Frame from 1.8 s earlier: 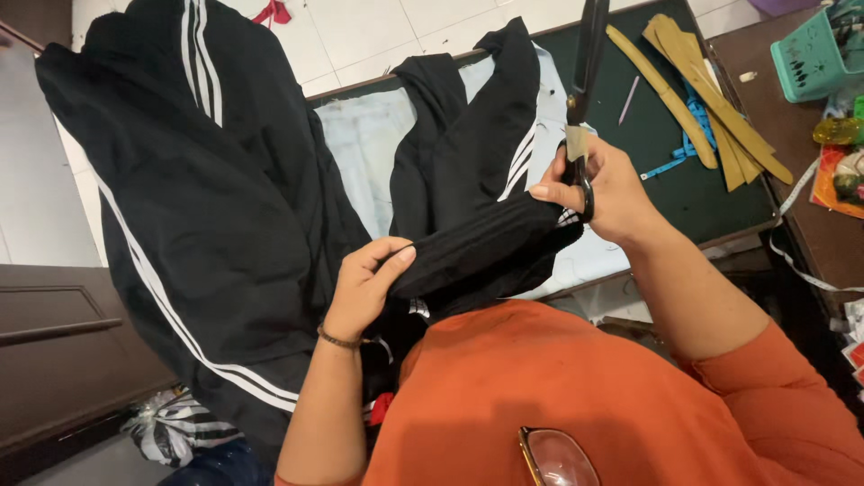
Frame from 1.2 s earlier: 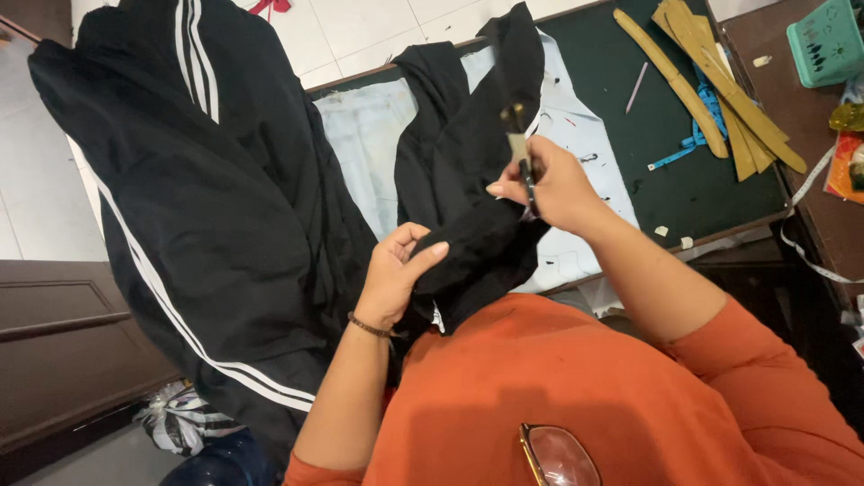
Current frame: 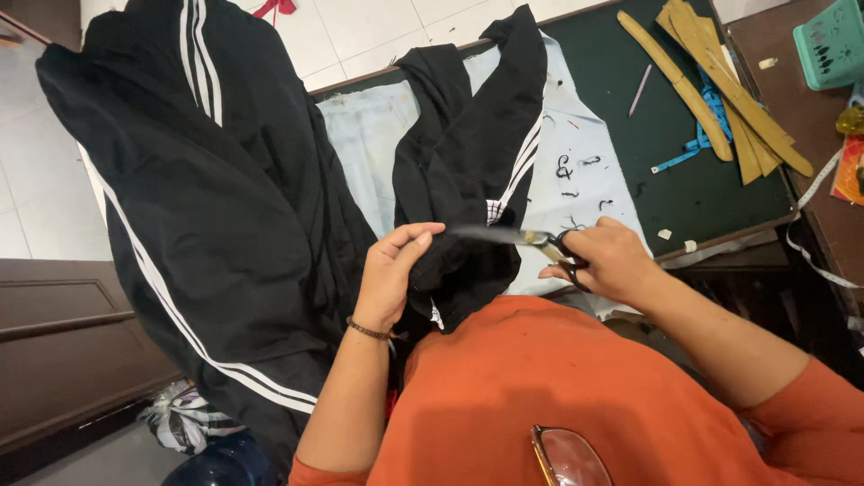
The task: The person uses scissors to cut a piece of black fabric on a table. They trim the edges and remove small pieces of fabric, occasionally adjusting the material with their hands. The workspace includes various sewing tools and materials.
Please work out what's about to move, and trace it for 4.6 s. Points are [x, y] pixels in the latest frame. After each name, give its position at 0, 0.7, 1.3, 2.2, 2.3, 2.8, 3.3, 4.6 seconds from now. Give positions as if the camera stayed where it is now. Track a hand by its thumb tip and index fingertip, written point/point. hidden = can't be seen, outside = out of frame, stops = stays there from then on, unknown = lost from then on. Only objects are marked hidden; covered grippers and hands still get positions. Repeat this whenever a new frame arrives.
large black-handled scissors: [532, 238] [630, 221] [635, 204] stops
small black track pants with white stripes: [466, 182] [485, 170] [498, 205] [453, 204] [447, 210] [437, 204] [434, 216] [469, 200]
left hand: [420, 235]/[431, 224] [461, 279]/[444, 236] [518, 325]/[536, 309] [473, 234]/[468, 209] [472, 249]/[466, 237] [440, 270]/[447, 264] [418, 296]/[427, 288] [446, 169]/[435, 173]
right hand: [546, 271]/[580, 260] [610, 245]/[637, 245] [521, 210]/[498, 209] [525, 268]/[504, 271] [520, 269]/[508, 258] [467, 156]/[478, 140] [492, 116]/[495, 113] [505, 132]/[505, 127]

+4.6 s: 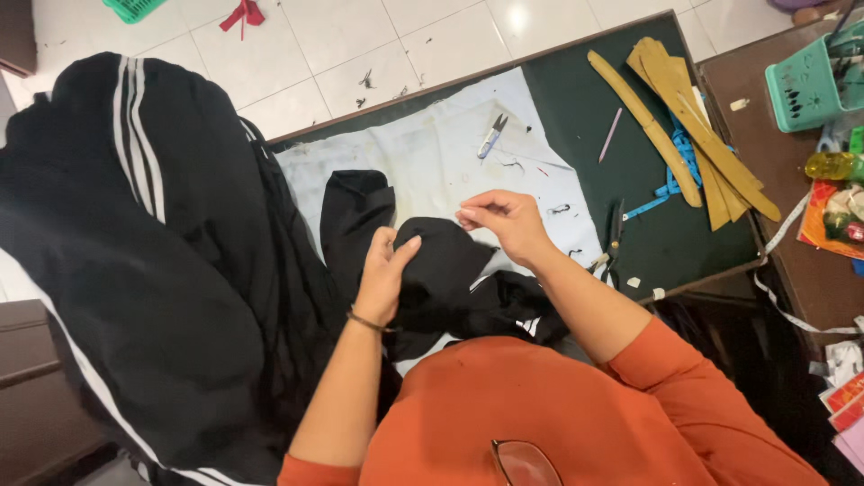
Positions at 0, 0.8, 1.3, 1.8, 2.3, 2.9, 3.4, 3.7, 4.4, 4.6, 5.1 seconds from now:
large black-handled scissors: [613, 246] [613, 244] [617, 242] [497, 280] [490, 282] [482, 273] [456, 211] [489, 212] [486, 278] [493, 268] [456, 227]
small black track pants with white stripes: [432, 270] [433, 294] [426, 298] [419, 305] [415, 311] [419, 310] [421, 322] [411, 309] [412, 312] [414, 313] [429, 326]
left hand: [408, 239]/[397, 242] [393, 287]/[390, 265] [393, 286]/[385, 268] [382, 285]/[375, 266] [373, 288]/[369, 268] [383, 294]/[379, 275] [374, 305]/[381, 281] [344, 306]/[357, 281] [347, 302]/[363, 280] [352, 303]/[365, 281] [402, 300]/[390, 277]
right hand: [464, 212]/[464, 205] [594, 278]/[611, 279] [601, 279]/[606, 269] [515, 343]/[534, 306] [513, 336]/[532, 307] [506, 325]/[521, 299] [441, 298]/[460, 270] [479, 281]/[499, 258] [505, 336]/[530, 308] [496, 326]/[518, 301] [440, 310]/[460, 279]

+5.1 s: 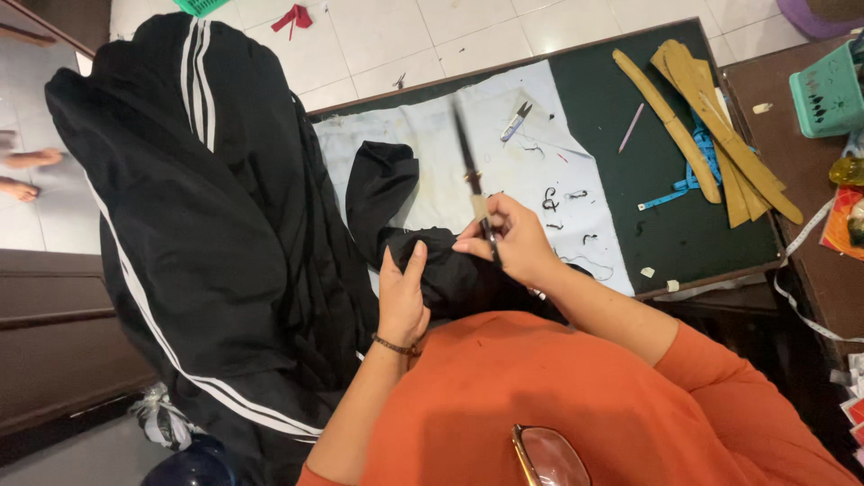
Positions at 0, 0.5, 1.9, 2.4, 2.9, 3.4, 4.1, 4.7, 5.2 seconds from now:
large black-handled scissors: [475, 186] [512, 182] [469, 210] [446, 246] [477, 180] [549, 136] [492, 172] [507, 197] [500, 245]
small black track pants with white stripes: [443, 270] [448, 263] [432, 266] [429, 257] [442, 267] [453, 261] [458, 273] [423, 226] [434, 223]
left hand: [419, 245]/[409, 226] [409, 239]/[406, 222] [411, 250]/[395, 235] [399, 247]/[398, 239] [411, 256]/[419, 247] [424, 256]/[428, 258] [407, 275]/[410, 282] [398, 238]/[399, 232] [437, 247]/[414, 229]
right hand: [455, 249]/[476, 223] [494, 231]/[518, 218] [461, 250]/[477, 231] [440, 284]/[457, 260] [452, 238]/[470, 221] [524, 188]/[552, 179] [499, 233]/[509, 222] [500, 256]/[526, 223] [511, 293]/[544, 266]

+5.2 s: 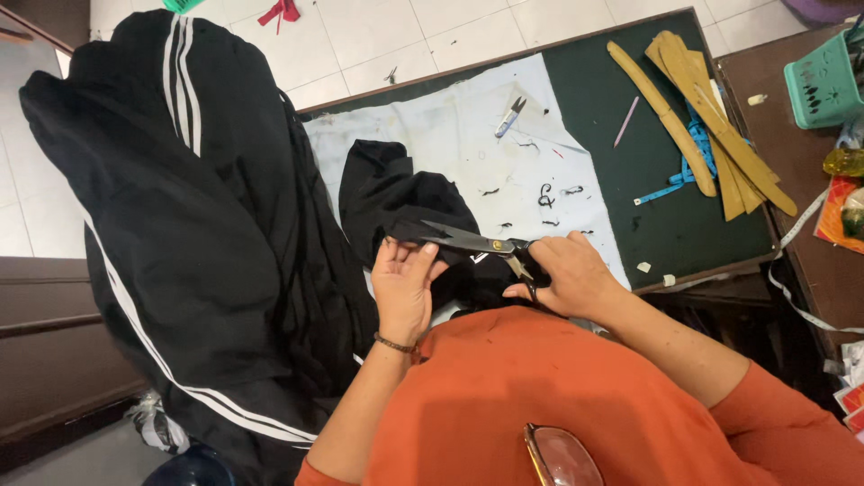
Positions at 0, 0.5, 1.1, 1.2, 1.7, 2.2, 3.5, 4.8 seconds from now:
large black-handled scissors: [497, 246] [499, 257] [501, 258] [500, 257] [499, 256] [499, 252] [509, 174] [503, 182]
small black track pants with white stripes: [429, 224] [429, 228] [429, 228] [431, 228] [436, 232] [444, 237] [453, 249] [454, 261]
left hand: [433, 248]/[409, 231] [438, 252]/[415, 234] [439, 254]/[417, 235] [443, 255]/[423, 235] [451, 258]/[425, 230] [459, 261]/[437, 233] [460, 274]/[425, 228] [462, 223]/[460, 219]
right hand: [508, 294]/[541, 266] [508, 308]/[541, 288] [520, 306]/[545, 288] [512, 302]/[542, 286] [503, 303]/[540, 283] [499, 296]/[531, 284] [469, 240]/[494, 215] [473, 239]/[496, 212]

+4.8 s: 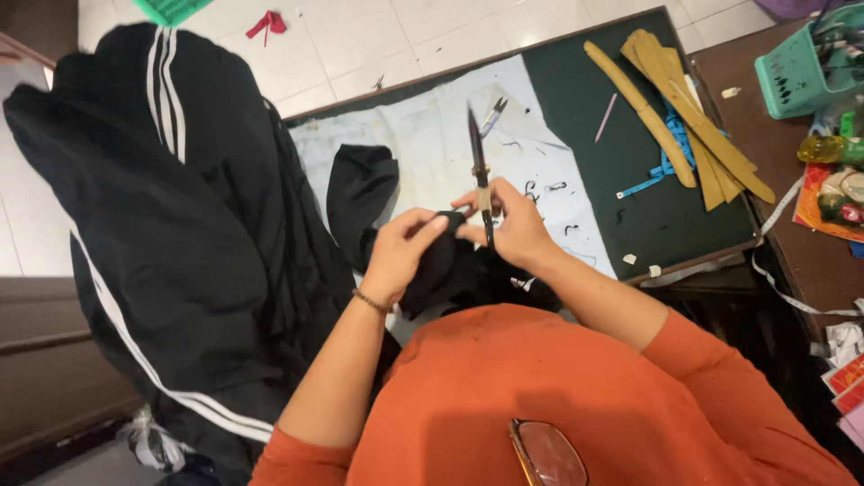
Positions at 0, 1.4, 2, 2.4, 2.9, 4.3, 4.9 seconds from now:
large black-handled scissors: [482, 177] [497, 242] [501, 253] [504, 256] [500, 255] [496, 253] [533, 181]
small black track pants with white stripes: [439, 257] [423, 222] [421, 226] [422, 228] [425, 232] [440, 233] [456, 249]
left hand: [445, 219]/[443, 216] [432, 240]/[417, 224] [436, 247]/[422, 234] [441, 250]/[427, 236] [449, 256]/[432, 235] [459, 254]/[439, 230] [461, 270]/[453, 237]
right hand: [456, 234]/[477, 207] [507, 294]/[539, 271] [515, 301]/[547, 283] [515, 302]/[548, 284] [517, 299]/[544, 284] [510, 307]/[532, 288] [490, 235]/[508, 227]

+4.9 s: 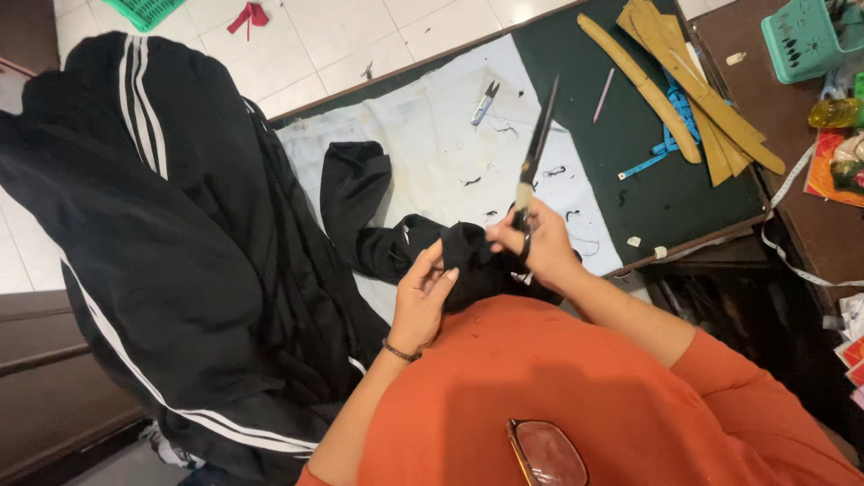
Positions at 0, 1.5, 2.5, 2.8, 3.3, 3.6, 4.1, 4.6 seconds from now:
large black-handled scissors: [528, 173] [567, 202] [550, 244] [546, 242] [542, 244] [536, 241] [531, 238] [528, 243]
small black track pants with white stripes: [452, 248] [482, 220] [459, 220] [463, 219] [464, 220] [466, 222] [466, 222] [467, 230]
left hand: [458, 270]/[448, 237] [457, 201]/[457, 190] [483, 227]/[425, 190] [491, 233]/[433, 194] [494, 235]/[437, 196] [499, 240]/[443, 203] [503, 245]/[451, 205] [482, 230]/[468, 209]
right hand: [486, 232]/[505, 222] [536, 246]/[554, 229] [549, 295]/[586, 280] [546, 292]/[580, 281] [544, 288]/[577, 281] [536, 287]/[570, 277] [529, 283]/[562, 277] [529, 297]/[557, 285]

